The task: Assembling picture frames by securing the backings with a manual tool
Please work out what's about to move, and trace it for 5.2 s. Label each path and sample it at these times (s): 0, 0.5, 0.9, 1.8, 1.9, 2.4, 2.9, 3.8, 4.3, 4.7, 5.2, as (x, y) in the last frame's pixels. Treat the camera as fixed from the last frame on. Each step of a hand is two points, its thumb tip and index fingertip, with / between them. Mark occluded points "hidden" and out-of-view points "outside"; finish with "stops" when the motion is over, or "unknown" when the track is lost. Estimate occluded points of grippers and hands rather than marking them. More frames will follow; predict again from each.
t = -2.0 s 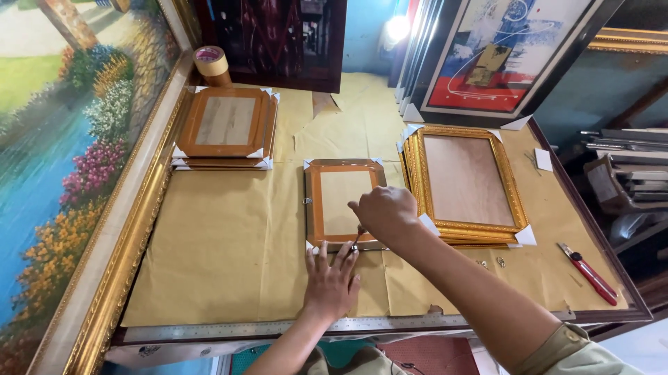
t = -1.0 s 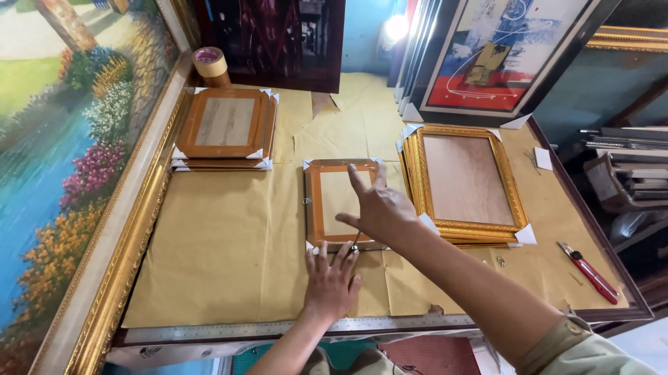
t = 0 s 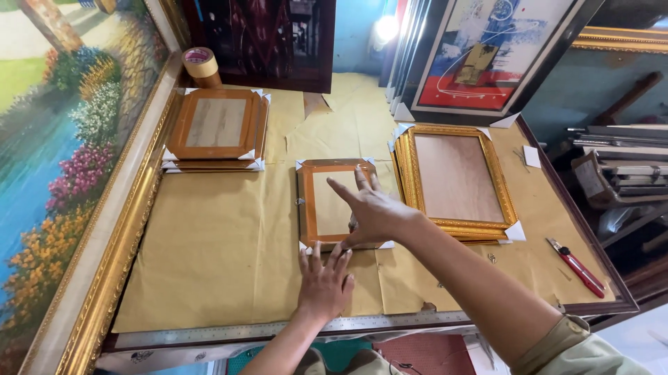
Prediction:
right hand: (340, 251)/(329, 178) (358, 218)/(357, 217) (371, 213)/(349, 227) (355, 215)/(369, 223) (353, 224)/(358, 224) (347, 230)/(338, 182) (345, 223)/(363, 229) (330, 210)/(359, 236) (353, 225)/(354, 220) (355, 234)/(315, 199) (349, 216)/(363, 223)

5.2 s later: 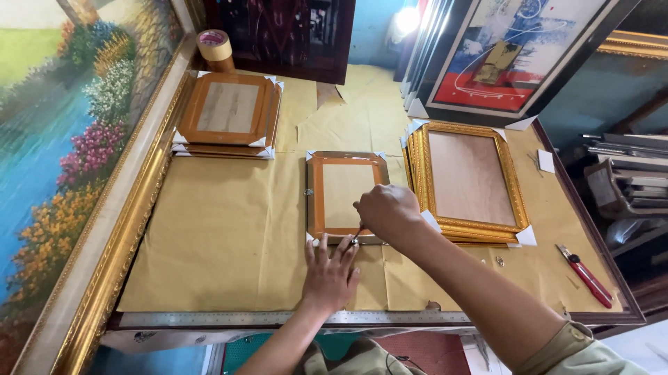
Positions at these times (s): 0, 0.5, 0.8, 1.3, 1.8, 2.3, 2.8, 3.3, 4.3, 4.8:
screwdriver with clear and red handle: (361, 228) (362, 223) (362, 221) (367, 223) (365, 221) (366, 223) (364, 222) (361, 225) (370, 218) (389, 213)
right hand: (360, 210)/(373, 218) (380, 210)/(360, 226) (342, 241)/(349, 164) (381, 222)/(379, 217) (393, 209)/(350, 219) (385, 213)/(372, 207) (379, 218)/(367, 221) (338, 209)/(370, 156) (408, 212)/(378, 220) (400, 229)/(401, 218)

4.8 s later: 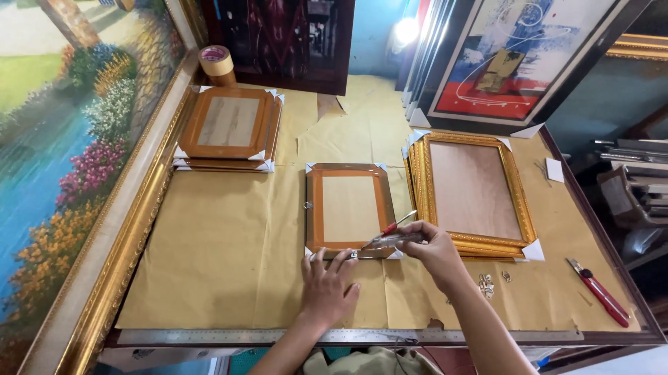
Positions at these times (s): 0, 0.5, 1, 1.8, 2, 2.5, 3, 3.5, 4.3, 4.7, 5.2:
screwdriver with clear and red handle: (389, 229) (404, 222) (381, 230) (377, 246) (377, 239) (379, 239) (369, 245) (368, 239) (399, 247) (375, 286) (382, 287)
left hand: (359, 285)/(356, 260) (388, 240)/(385, 229) (333, 246)/(340, 242) (366, 259)/(369, 251) (354, 260)/(353, 242) (354, 256)/(356, 251) (355, 256)/(357, 251) (357, 257)/(357, 250) (354, 257)/(354, 251) (358, 247)/(354, 250) (378, 278)/(373, 285)
right hand: (400, 246)/(401, 234) (430, 227)/(437, 224) (422, 229)/(426, 223) (386, 239)/(385, 231) (385, 237)/(385, 229) (385, 242)/(384, 233) (368, 234)/(386, 238) (360, 253)/(358, 186) (428, 257)/(430, 233) (396, 297)/(395, 290) (377, 288)/(378, 279)

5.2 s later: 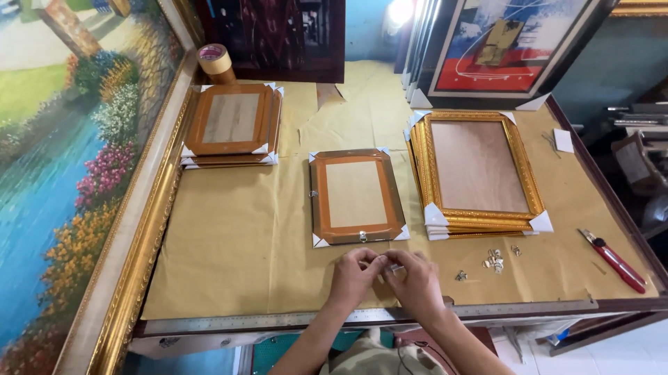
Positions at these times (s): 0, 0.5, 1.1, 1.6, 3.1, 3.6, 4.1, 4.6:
left hand: (385, 258)/(381, 265) (439, 280)/(436, 287) (465, 283)/(462, 285) (404, 276)/(408, 281) (482, 284)/(482, 281) (486, 264)/(485, 260) (387, 223)/(389, 219) (343, 210)/(340, 195)
right hand: (385, 268)/(385, 259) (462, 275)/(460, 273) (503, 273)/(494, 265) (415, 247)/(409, 244) (518, 282)/(509, 272) (528, 249)/(515, 237) (447, 255)/(439, 246) (357, 253)/(362, 243)

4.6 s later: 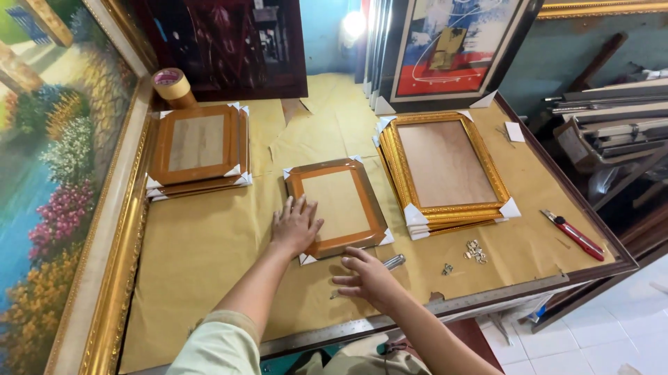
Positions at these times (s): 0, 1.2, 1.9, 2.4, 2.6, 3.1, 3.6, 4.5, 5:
screwdriver with clear and red handle: (388, 265) (388, 265) (356, 255) (334, 236) (330, 236) (334, 227) (332, 231) (318, 223) (315, 232)
small dark picture frame with taped backing: (335, 206) (318, 218) (317, 212) stops
left hand: (321, 220)/(316, 206) (355, 277)/(333, 247) (331, 284)/(318, 254) (330, 284)/(318, 252) (330, 284)/(318, 252) (335, 283)/(322, 250) (335, 284)/(324, 253) (332, 285)/(321, 251) (334, 285)/(320, 248)
right hand: (341, 260)/(343, 250) (359, 215)/(363, 197) (373, 264)/(369, 241) (335, 236)/(339, 218) (333, 234)/(337, 215) (339, 226)/(333, 212) (324, 215)/(362, 223) (320, 231)/(318, 221) (303, 218)/(334, 225)

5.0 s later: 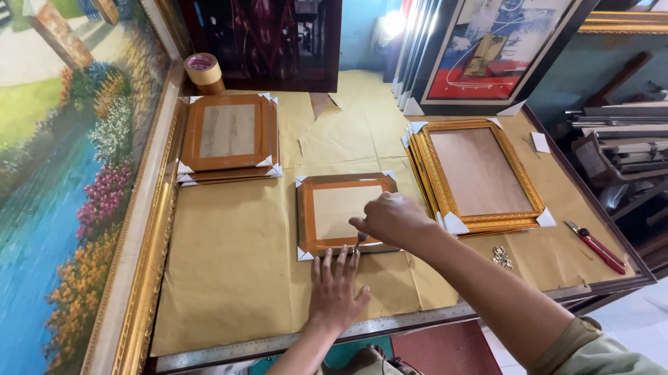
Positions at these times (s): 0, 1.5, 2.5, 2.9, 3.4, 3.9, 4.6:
right hand: (350, 222)/(378, 230) (369, 221)/(373, 227) (362, 230)/(353, 220) (372, 222)/(364, 237) (339, 241)/(349, 167) (365, 220)/(368, 220) (339, 222)/(367, 174)

